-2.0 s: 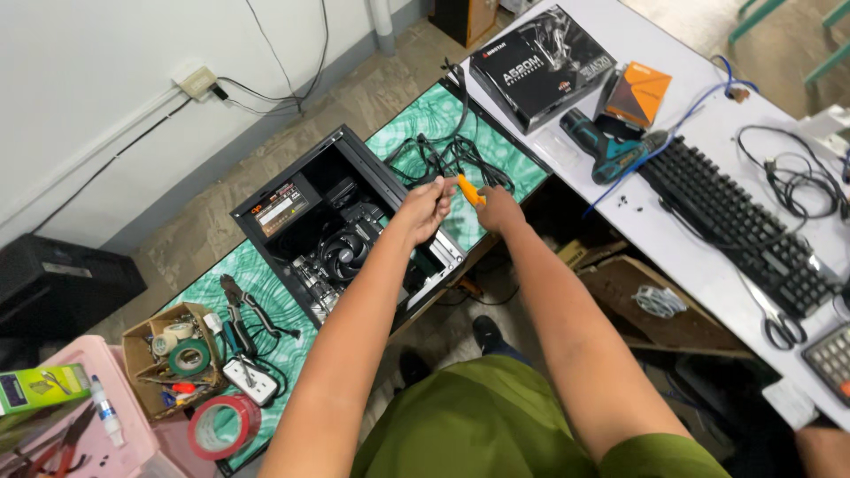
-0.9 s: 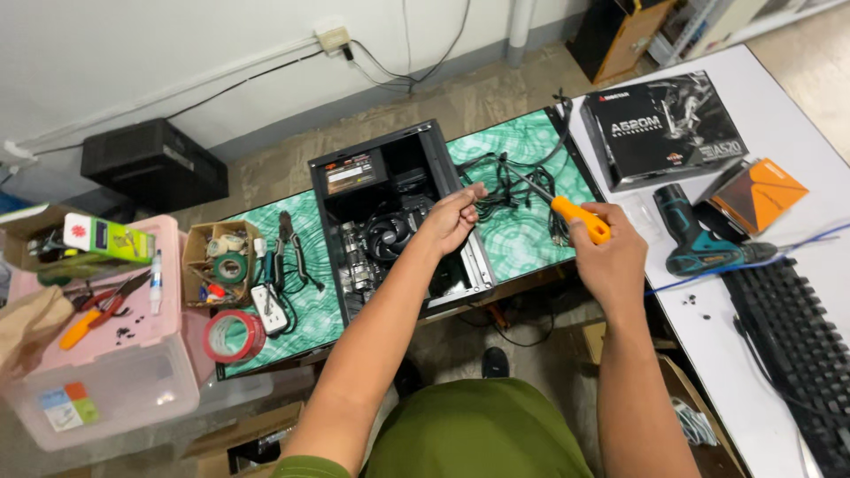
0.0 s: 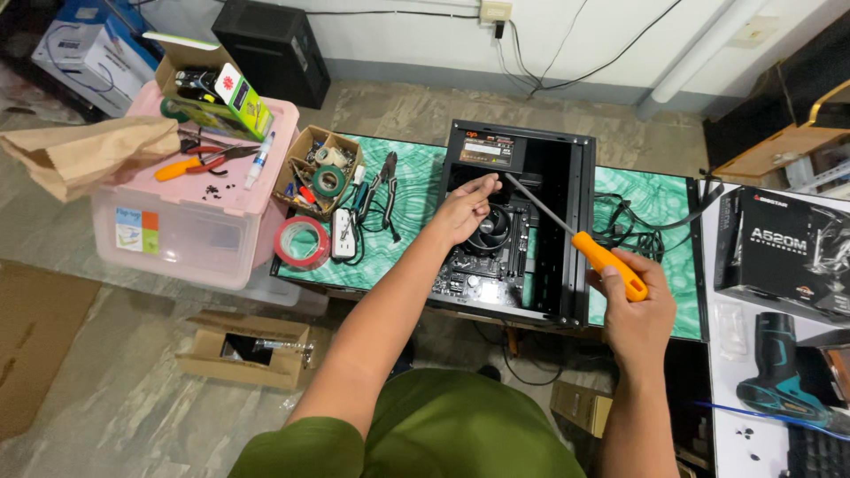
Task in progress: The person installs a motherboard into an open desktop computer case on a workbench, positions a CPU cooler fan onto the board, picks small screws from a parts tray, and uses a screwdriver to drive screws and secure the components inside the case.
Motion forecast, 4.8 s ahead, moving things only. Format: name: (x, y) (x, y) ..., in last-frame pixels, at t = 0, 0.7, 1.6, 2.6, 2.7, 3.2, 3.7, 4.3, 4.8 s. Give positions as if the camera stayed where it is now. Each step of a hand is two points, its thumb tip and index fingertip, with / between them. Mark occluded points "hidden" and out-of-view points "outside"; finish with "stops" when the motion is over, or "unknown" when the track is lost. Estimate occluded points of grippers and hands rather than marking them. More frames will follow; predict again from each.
orange-handled screwdriver: (580, 240) (574, 249) (576, 256) (575, 253) (574, 253) (573, 248) (578, 223) (549, 210) (540, 202)
left hand: (490, 178)/(499, 173) (489, 188)/(497, 185) (491, 191)/(499, 189) (491, 191)/(496, 189) (491, 191)/(496, 189) (490, 191)/(497, 180) (430, 174)/(436, 173) (425, 187)/(441, 165) (457, 188)/(475, 195)
right hand: (610, 266)/(617, 254) (606, 276)/(611, 263) (608, 282)/(613, 269) (611, 272)/(616, 269) (609, 273)/(615, 269) (601, 275)/(614, 261) (612, 242)/(623, 231) (576, 218)/(586, 210) (566, 204)/(571, 196)

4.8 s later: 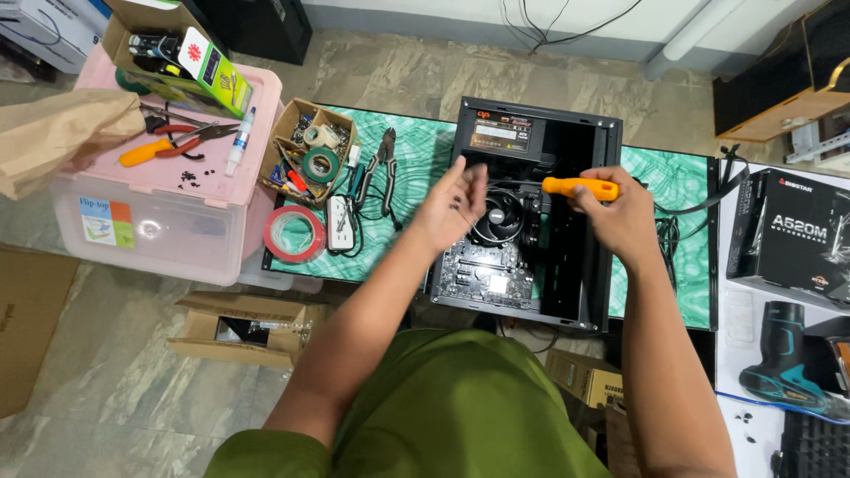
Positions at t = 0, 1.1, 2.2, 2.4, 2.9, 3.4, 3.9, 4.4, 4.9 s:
orange-handled screwdriver: (551, 185) (525, 177) (507, 169) (505, 168) (503, 169) (493, 164) (476, 163) (478, 156) (478, 155)
left hand: (461, 167)/(480, 176) (526, 222)/(532, 213) (521, 217)/(530, 208) (522, 219)/(531, 207) (518, 221)/(531, 209) (522, 218)/(528, 212) (527, 209)/(539, 197) stops
right hand: (580, 188)/(585, 179) (539, 178)/(550, 163) (513, 169)/(525, 154) (511, 168)/(523, 152) (508, 170)/(518, 153) (496, 166)/(511, 142) (470, 160)/(489, 132) (467, 135)/(500, 133) (469, 137)/(496, 124)

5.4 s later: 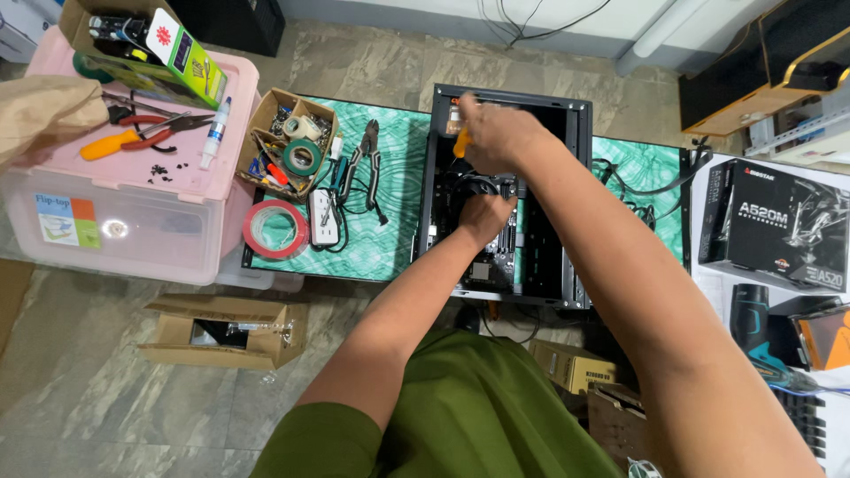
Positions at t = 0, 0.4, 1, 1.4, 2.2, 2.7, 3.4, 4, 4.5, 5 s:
orange-handled screwdriver: (461, 146) (461, 145) (450, 140) (453, 143) (574, 153) (602, 202) (584, 210) (571, 214) (606, 209) (603, 227)
left hand: (507, 200)/(516, 195) (506, 203)/(515, 197) (515, 211)/(512, 213) (495, 217)/(508, 214) (485, 176)/(495, 179) (476, 175)/(482, 176) (475, 173)/(489, 179) (473, 173)/(490, 177) (476, 184)/(489, 175) (490, 180)/(507, 152)
right hand: (452, 140)/(477, 110) (451, 131)/(479, 114) (449, 137)/(459, 108) (457, 142)/(465, 111) (622, 159)/(641, 156) (657, 206)/(672, 207) (632, 217)/(650, 214) (608, 230)/(634, 221) (651, 223)/(676, 218) (642, 236)/(663, 235)

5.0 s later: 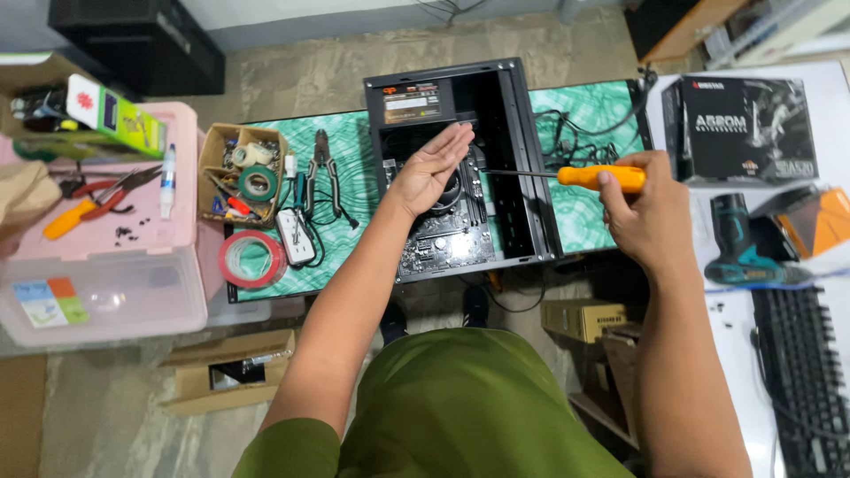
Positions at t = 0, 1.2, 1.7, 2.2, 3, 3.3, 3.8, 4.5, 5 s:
orange-handled screwdriver: (564, 175) (533, 224) (529, 234) (525, 232) (518, 229) (515, 228) (493, 211) (492, 213) (499, 203)
left hand: (452, 157)/(461, 126) (461, 200)/(471, 184) (466, 193)/(486, 179) (465, 194)/(487, 178) (466, 194)/(488, 178) (464, 195)/(486, 179) stops
right hand: (602, 174)/(623, 168) (547, 222)/(576, 212) (541, 230)/(568, 225) (534, 228)/(562, 221) (522, 228)/(549, 216) (518, 228)/(544, 214) (487, 212)/(516, 196) (483, 189)/(518, 194) (488, 196)/(518, 180)

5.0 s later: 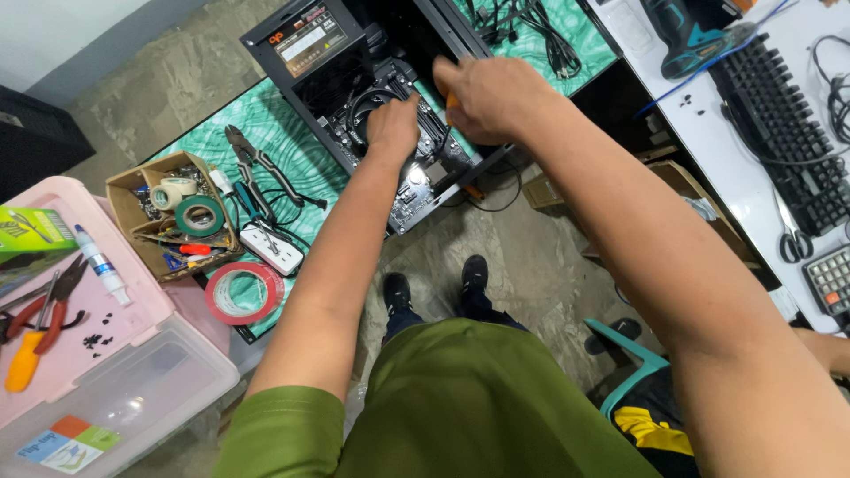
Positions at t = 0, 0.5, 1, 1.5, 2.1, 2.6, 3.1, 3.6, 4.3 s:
orange-handled screwdriver: (452, 105) (461, 115) (454, 109) (465, 110) (428, 67) (404, 62) (395, 65) (365, 49) (350, 50)
left hand: (406, 122)/(414, 95) (407, 121)/(416, 96) (408, 116)/(418, 94) (411, 114)/(420, 96) (400, 96)/(392, 94) (359, 144)/(349, 132) (338, 139)/(347, 131) (321, 165)/(328, 155) (308, 188)/(305, 184)
right hand: (438, 103)/(457, 71) (447, 88)/(488, 83) (452, 109)/(469, 79) (464, 114)/(487, 85) (421, 88)/(436, 49) (404, 46)/(402, 9) (397, 41)/(395, 2) (365, 11)/outside (350, 6)/outside

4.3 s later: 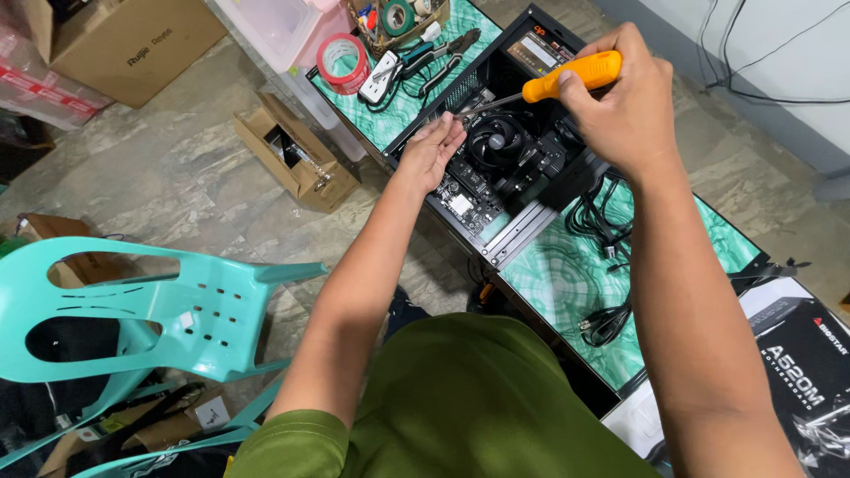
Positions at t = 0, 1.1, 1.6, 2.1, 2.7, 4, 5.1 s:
orange-handled screwdriver: (534, 90) (544, 96) (550, 93) (544, 97) (555, 83) (537, 100) (547, 87)
left hand: (447, 118)/(452, 117) (448, 121)/(455, 113) (447, 121)/(452, 114) (449, 122)/(455, 114) (412, 122)/(414, 97) (376, 149)/(366, 129) (426, 112)/(443, 119)
right hand: (570, 79)/(591, 66) (579, 76)/(603, 68) (589, 70)/(611, 64) (582, 80)/(603, 70) (605, 60)/(621, 54) (583, 75)/(592, 68) (601, 61)/(609, 58)

